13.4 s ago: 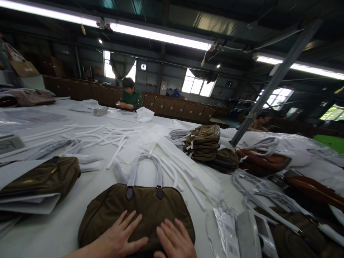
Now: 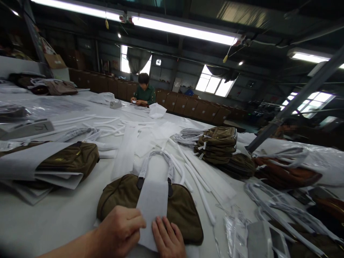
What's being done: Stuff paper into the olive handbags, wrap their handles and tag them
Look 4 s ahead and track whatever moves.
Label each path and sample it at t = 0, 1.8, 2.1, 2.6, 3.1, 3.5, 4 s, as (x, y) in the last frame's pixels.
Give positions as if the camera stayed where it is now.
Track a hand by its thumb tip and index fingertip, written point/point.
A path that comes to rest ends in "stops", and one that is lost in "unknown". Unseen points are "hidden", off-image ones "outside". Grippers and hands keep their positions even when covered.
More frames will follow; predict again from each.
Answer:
white paper wrapping strip: (152, 211) (154, 212) (154, 209) (154, 210) (152, 214) (151, 217) (152, 219)
left hand: (143, 230)/(150, 229) (137, 248)/(164, 225) (145, 256)/(162, 219) (144, 246)/(158, 221) (141, 241)/(155, 232) (141, 243)/(155, 232) (141, 238)/(156, 233)
right hand: (159, 237)/(151, 224) outside (154, 238)/(157, 214) (153, 207)/(152, 195) outside outside outside

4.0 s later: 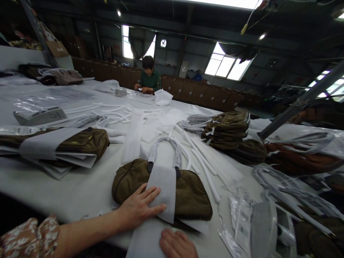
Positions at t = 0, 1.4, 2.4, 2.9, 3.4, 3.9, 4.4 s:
piece of clear tape: hidden hidden outside outside outside (160, 183) (153, 177)
left hand: (152, 210)/(166, 206) (150, 196)/(154, 180) (157, 227)/(166, 212) (158, 227)/(167, 213) (155, 224)/(166, 209) (161, 223)/(167, 202) (167, 213)/(167, 202)
right hand: (169, 249)/(160, 242) (158, 215)/(157, 198) outside outside outside (164, 187)/(162, 189) (154, 181)/(154, 178)

